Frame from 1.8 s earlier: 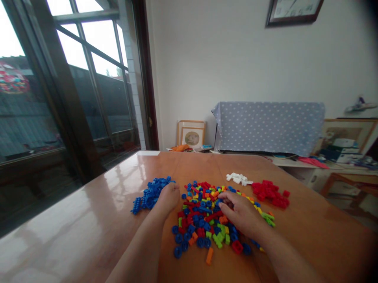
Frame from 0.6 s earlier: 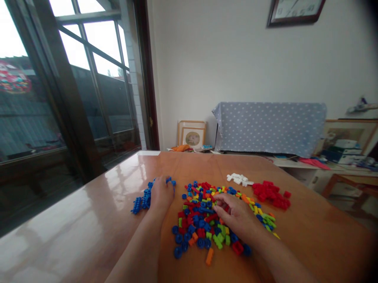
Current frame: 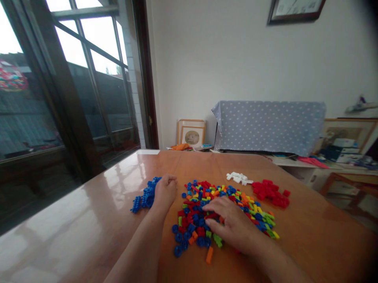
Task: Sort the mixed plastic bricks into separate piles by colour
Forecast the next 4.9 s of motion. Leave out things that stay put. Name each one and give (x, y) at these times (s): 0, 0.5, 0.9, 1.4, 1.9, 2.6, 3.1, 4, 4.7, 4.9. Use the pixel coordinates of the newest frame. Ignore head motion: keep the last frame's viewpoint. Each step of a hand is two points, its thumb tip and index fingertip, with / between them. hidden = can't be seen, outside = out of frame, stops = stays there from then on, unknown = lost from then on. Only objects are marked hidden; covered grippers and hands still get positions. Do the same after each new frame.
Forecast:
small blue brick: hidden hidden hidden (199, 211) (196, 202) (201, 198) (171, 181) hidden hidden hidden
left hand: (174, 182)/(177, 180) (188, 190)/(191, 190) (193, 212)/(201, 210) (195, 215)/(201, 211) (195, 205)/(196, 203) (210, 198)/(209, 196) (176, 181)/(176, 180) (204, 196)/(205, 197) (170, 180)/(168, 178) (175, 181)/(177, 177)
right hand: (210, 223)/(203, 213) (212, 223)/(204, 211) (222, 208)/(216, 203) (219, 214)/(211, 205) (216, 214)/(213, 208) (216, 210)/(213, 207) (217, 206)/(213, 195) (220, 219)/(218, 215) (219, 202)/(217, 194) (225, 197)/(222, 191)

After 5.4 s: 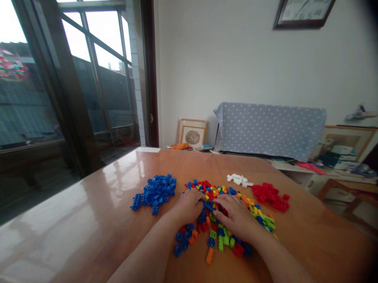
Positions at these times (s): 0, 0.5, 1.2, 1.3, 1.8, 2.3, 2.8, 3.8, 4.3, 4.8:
left hand: (200, 205)/(208, 203) (199, 209)/(198, 213) (199, 201)/(205, 192) (200, 202)/(207, 195) (190, 186)/(195, 185) (186, 181)/(190, 184) (186, 178)/(191, 183) (199, 193)/(202, 188) (204, 203)/(204, 195) (199, 201)/(200, 197)
right hand: (216, 212)/(213, 203) (229, 216)/(228, 216) (233, 201)/(227, 191) (231, 203)/(224, 193) (229, 198)/(221, 188) (202, 185)/(203, 181) (205, 195)/(202, 192) (235, 203)/(231, 205) (225, 197)/(223, 198) (227, 193)/(222, 192)

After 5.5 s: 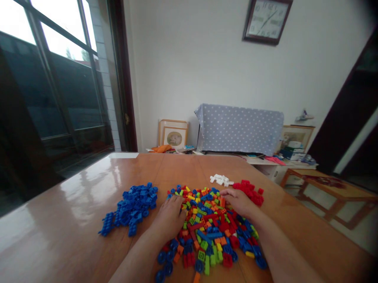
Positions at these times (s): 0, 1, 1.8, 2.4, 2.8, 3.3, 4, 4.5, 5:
left hand: (185, 210)/(187, 203) (198, 222)/(195, 202) (201, 231)/(197, 204) (191, 214)/(193, 214) (194, 210)/(201, 208) (188, 196)/(192, 190) (176, 189)/(179, 191) (160, 182)/(169, 185) (172, 187)/(175, 190)
right hand: (226, 197)/(220, 196) (213, 202)/(210, 203) (213, 239)/(202, 210) (222, 205)/(218, 199) (221, 199)/(217, 193) (223, 197)/(219, 193) (218, 201)/(213, 195) (222, 197)/(217, 193) (222, 198)/(217, 194)

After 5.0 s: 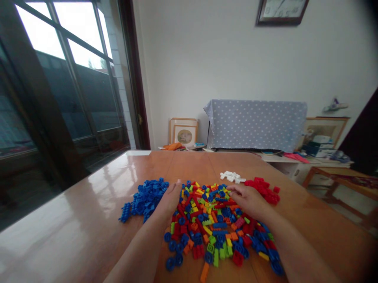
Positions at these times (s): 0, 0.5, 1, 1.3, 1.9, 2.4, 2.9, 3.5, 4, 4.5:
pile of mixed-colour plastic bricks: (214, 222) (214, 222) (214, 223) (216, 222) (221, 222) (221, 220) (224, 222) (220, 223) (217, 223) (212, 223)
left hand: (181, 181)/(184, 185) (189, 195)/(190, 196) (198, 201)/(200, 200) (201, 202)/(203, 200) (230, 240)/(228, 212) (238, 262)/(233, 218) (212, 211)/(216, 208) (185, 190)/(189, 189) (187, 191)/(190, 190) (184, 192)/(186, 191)
right hand: (231, 193)/(226, 190) (232, 203)/(230, 205) (228, 210)/(223, 208) (229, 203)/(224, 201) (242, 213)/(244, 213) (229, 205)/(224, 202) unknown

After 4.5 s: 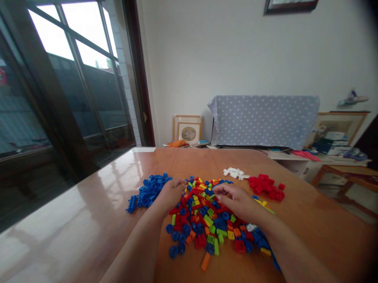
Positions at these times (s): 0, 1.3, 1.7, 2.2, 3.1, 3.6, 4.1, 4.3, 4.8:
small red brick: hidden hidden hidden (188, 216) (213, 181) (271, 176) (271, 182) (271, 182) hidden
left hand: (186, 186)/(188, 186) (190, 184)/(188, 190) (189, 183)/(188, 189) (187, 184)/(187, 187) (192, 184)/(192, 187) (194, 184)/(193, 189) (195, 184)/(194, 189) (195, 185)/(195, 190) (208, 202)/(208, 190)
right hand: (219, 198)/(213, 195) (186, 216)/(181, 209) (199, 209)/(195, 208) (195, 220)/(187, 218) (214, 182)/(213, 180) (272, 173)/(274, 172) (277, 180)/(278, 177) (276, 180)/(276, 177) (245, 194)/(241, 190)

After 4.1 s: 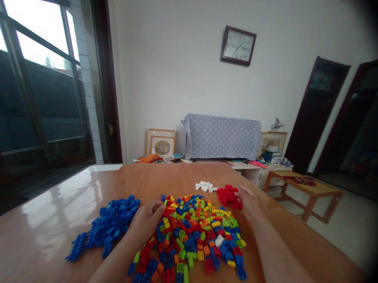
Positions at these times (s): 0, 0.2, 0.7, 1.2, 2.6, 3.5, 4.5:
pile of mixed-colour plastic bricks: (190, 233) (190, 233) (190, 233) (191, 237) (190, 238) (189, 239) (186, 242)
left hand: (166, 206)/(165, 212) (166, 207)/(165, 212) (179, 225)/(179, 211) (182, 234)/(186, 222) (180, 224)/(182, 225) (171, 215)/(170, 209) (162, 208)/(165, 212)
right hand: (238, 191)/(239, 188) (238, 191)/(238, 188) (213, 209)/(210, 205) (200, 227)/(195, 220) (202, 218)/(198, 214) (202, 214)/(200, 215) (202, 211)/(199, 209)

